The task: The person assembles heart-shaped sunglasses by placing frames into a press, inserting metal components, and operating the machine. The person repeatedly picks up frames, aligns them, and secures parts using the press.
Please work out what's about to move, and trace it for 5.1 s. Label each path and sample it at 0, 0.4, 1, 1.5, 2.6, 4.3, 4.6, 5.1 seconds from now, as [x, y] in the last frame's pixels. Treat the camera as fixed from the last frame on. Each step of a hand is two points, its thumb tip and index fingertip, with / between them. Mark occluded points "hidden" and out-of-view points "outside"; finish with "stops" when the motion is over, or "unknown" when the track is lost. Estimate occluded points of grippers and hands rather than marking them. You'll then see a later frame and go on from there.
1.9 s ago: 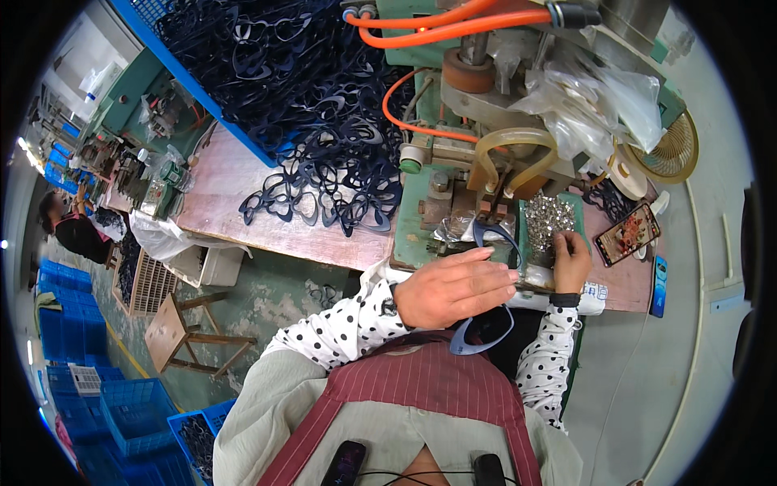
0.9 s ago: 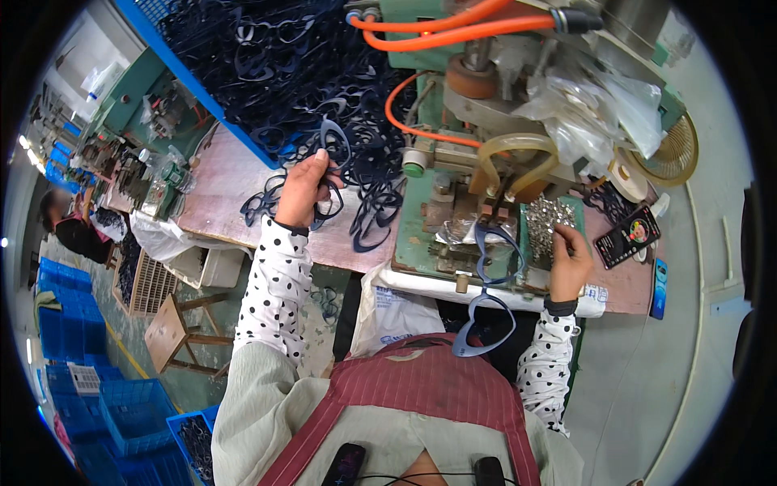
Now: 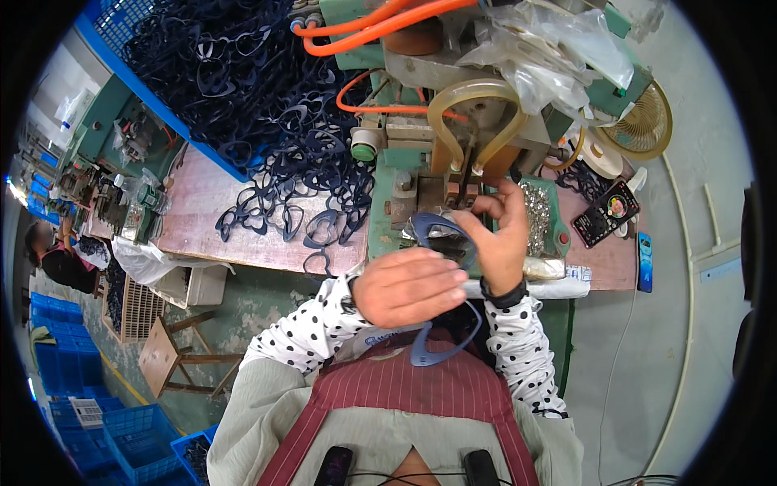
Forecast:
navy heart-shaped sunglasses frame: [444, 289] [459, 282] [467, 281] [467, 281] hidden hidden hidden hidden
navy heart-shaped sunglasses frame: [322, 244] [322, 244] [322, 244] [310, 229] [455, 305] [459, 283] [459, 283] hidden
navy heart-shaped sunglasses frame: hidden hidden hidden hidden hidden [372, 226] [442, 267] [450, 307]
left hand: [438, 298]/[455, 286] [460, 298]/[475, 277] [353, 260]/[363, 252] [320, 232]/[317, 224] [454, 311]/[473, 306] [381, 224]/[391, 212] [450, 283]/[466, 267] [455, 319]/[477, 308]
right hand: [459, 213]/[488, 181] [535, 232]/[544, 219] [530, 227]/[535, 224] [536, 225]/[537, 220] [455, 213]/[483, 184] [520, 215]/[520, 205] [486, 222]/[485, 207] [454, 214]/[482, 186]

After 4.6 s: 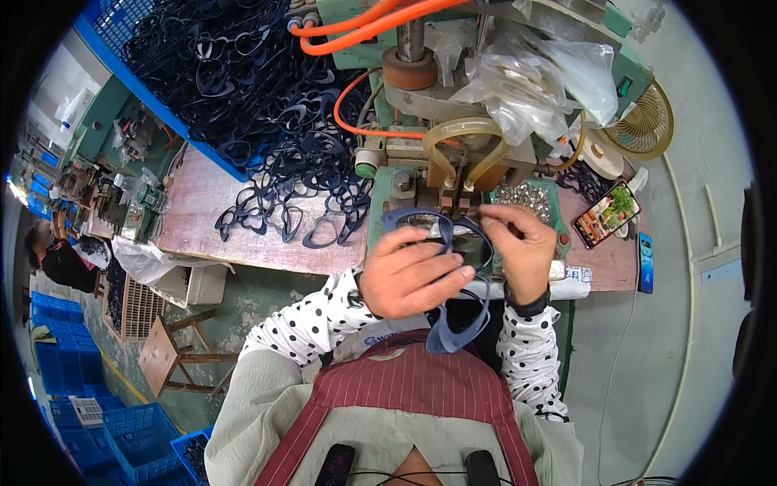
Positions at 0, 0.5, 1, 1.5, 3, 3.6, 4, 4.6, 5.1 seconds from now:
navy heart-shaped sunglasses frame: [443, 267] [451, 308] [462, 282] [463, 283] hidden hidden hidden hidden hidden
navy heart-shaped sunglasses frame: hidden hidden hidden hidden [451, 303] [460, 281] [454, 285] stops
left hand: [452, 283]/[468, 267] [456, 320]/[478, 309] [459, 295]/[483, 287] [392, 238]/[389, 221] [453, 318]/[474, 303] [462, 293]/[485, 289] [396, 247]/[394, 215] [374, 199]/[363, 190] [397, 227]/[400, 216]
right hand: [488, 223]/[487, 207] [456, 214]/[484, 187] [533, 237]/[541, 225] [543, 224]/[546, 225] [459, 214]/[479, 190] [524, 234]/[532, 225] [538, 228]/[542, 225] [543, 207]/[549, 197] [538, 198]/[535, 181]

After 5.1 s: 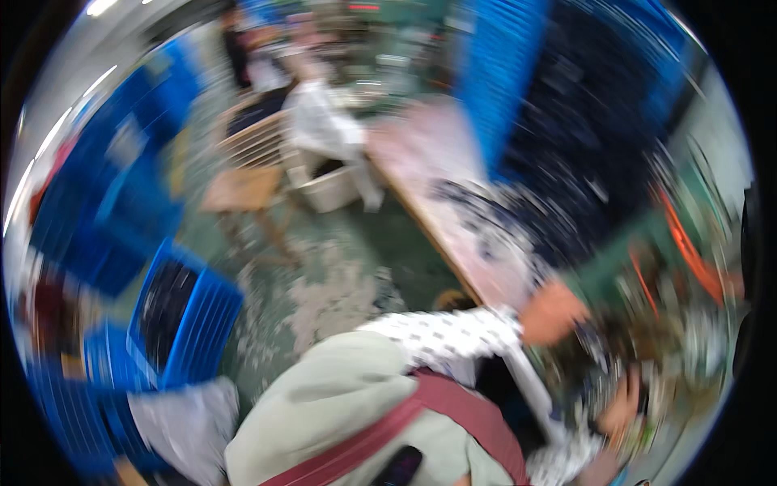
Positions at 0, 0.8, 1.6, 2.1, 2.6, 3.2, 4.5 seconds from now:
navy heart-shaped sunglasses frame: [588, 335] [602, 261] [555, 386] [554, 386] [554, 386] [554, 386] hidden
navy heart-shaped sunglasses frame: hidden hidden hidden hidden [500, 261] [519, 260] [579, 385]
left hand: [567, 321]/[578, 317] [619, 282]/[622, 280] [566, 395]/[589, 393] [538, 289]/[543, 284] [493, 252]/[485, 260] [517, 274]/[509, 262] [556, 400]/[580, 395]
right hand: [619, 378]/[625, 367] [604, 344]/[624, 341] [591, 395]/[600, 395] [603, 393]/[605, 394] [600, 397]/[605, 394] [603, 360]/[617, 353] [600, 391]/[601, 393]

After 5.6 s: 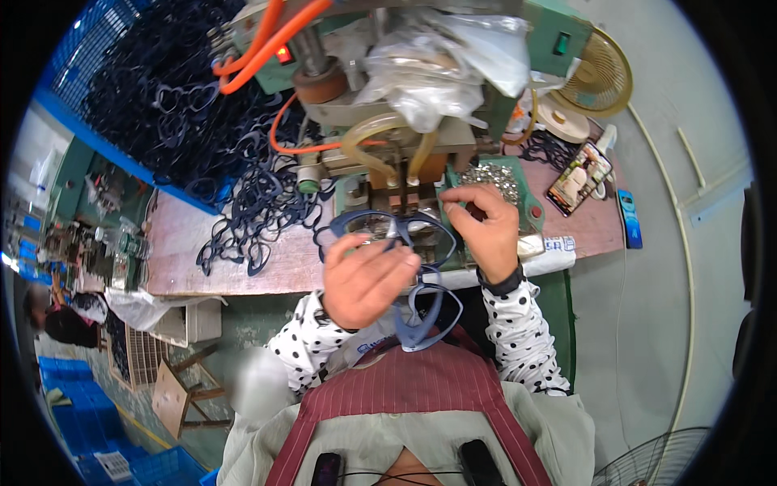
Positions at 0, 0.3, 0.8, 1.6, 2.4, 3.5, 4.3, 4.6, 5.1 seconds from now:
navy heart-shaped sunglasses frame: [391, 265] [418, 276] [435, 279] [408, 282] [453, 264] hidden hidden hidden hidden
navy heart-shaped sunglasses frame: hidden hidden hidden hidden hidden [301, 235] [412, 281] [422, 274] [414, 286]
tangled navy heart-shaped sunglasses frames: hidden hidden hidden hidden hidden [300, 297] [420, 350] [429, 326] [401, 324]
left hand: [394, 271]/[404, 255] [429, 295]/[441, 268] [424, 298]/[453, 287] [418, 294]/[446, 277] [266, 214]/[260, 203] [297, 225]/[311, 221] [411, 272]/[421, 270] [418, 254]/[423, 257] [404, 257]/[413, 259]
right hand: [450, 209]/[445, 198] [419, 216]/[430, 189] [463, 192]/[480, 164] [589, 190]/[585, 190] [511, 197]/[514, 196] [448, 202]/[448, 192] [443, 194]/[461, 169] [501, 190]/[511, 176] [485, 210]/[493, 208]

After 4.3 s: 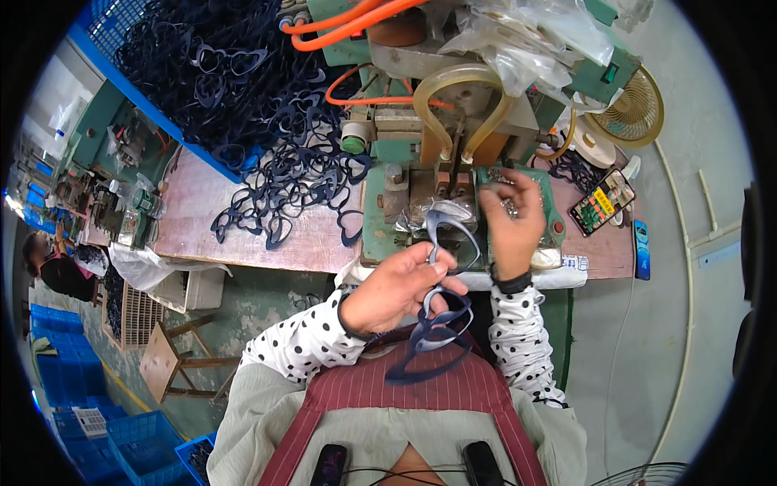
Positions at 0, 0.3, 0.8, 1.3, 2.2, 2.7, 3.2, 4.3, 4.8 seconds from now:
tangled navy heart-shaped sunglasses frames: [431, 345] [445, 322] [436, 316] [423, 271] [434, 268] [449, 330] [462, 269] [455, 269] [455, 269]
left hand: [441, 264]/[450, 264] [450, 248]/[454, 252] [437, 249]/[444, 253] [411, 269]/[432, 270] [424, 260]/[445, 247] [439, 334]/[456, 324] [455, 291]/[467, 266] [321, 249]/[323, 236] [266, 178]/[255, 164]
right hand: [481, 195]/[501, 174] [531, 201]/[543, 190] [511, 219]/[520, 218] [526, 213]/[528, 209] [458, 214]/[470, 189] [474, 191]/[498, 161] [535, 200]/[544, 187] [563, 210]/[574, 198] [544, 214]/[546, 212]

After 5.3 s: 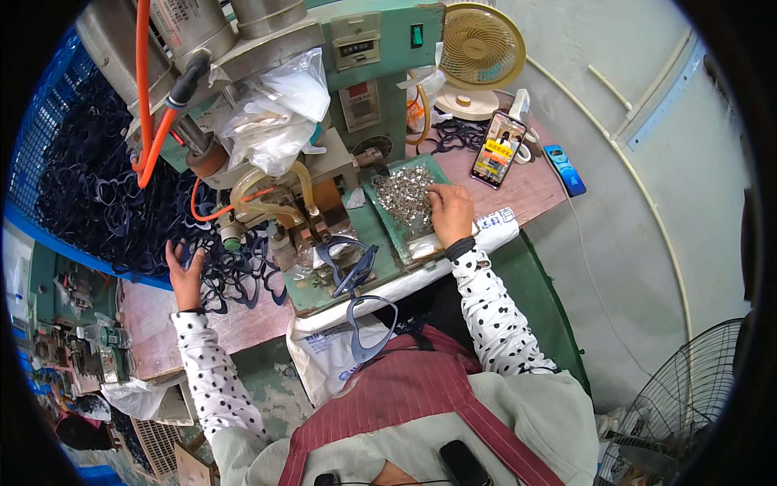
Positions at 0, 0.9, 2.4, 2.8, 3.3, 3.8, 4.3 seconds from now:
navy heart-shaped sunglasses frame: hidden [242, 301] [264, 292] [370, 291] stops
navy heart-shaped sunglasses frame: hidden hidden hidden hidden hidden [221, 278] [266, 284]
left hand: [199, 253]/[174, 241] [222, 286]/[233, 285] [267, 273]/[267, 258] [374, 302]/[376, 281] [369, 301]/[372, 286] [223, 270]/[225, 264] [256, 284]/[254, 266]
right hand: [430, 195]/[429, 190] [549, 148]/[543, 122] [329, 238]/[343, 197] [438, 191]/[443, 174] [431, 197]/[435, 194] [431, 199]/[431, 194] [406, 207]/[406, 201]

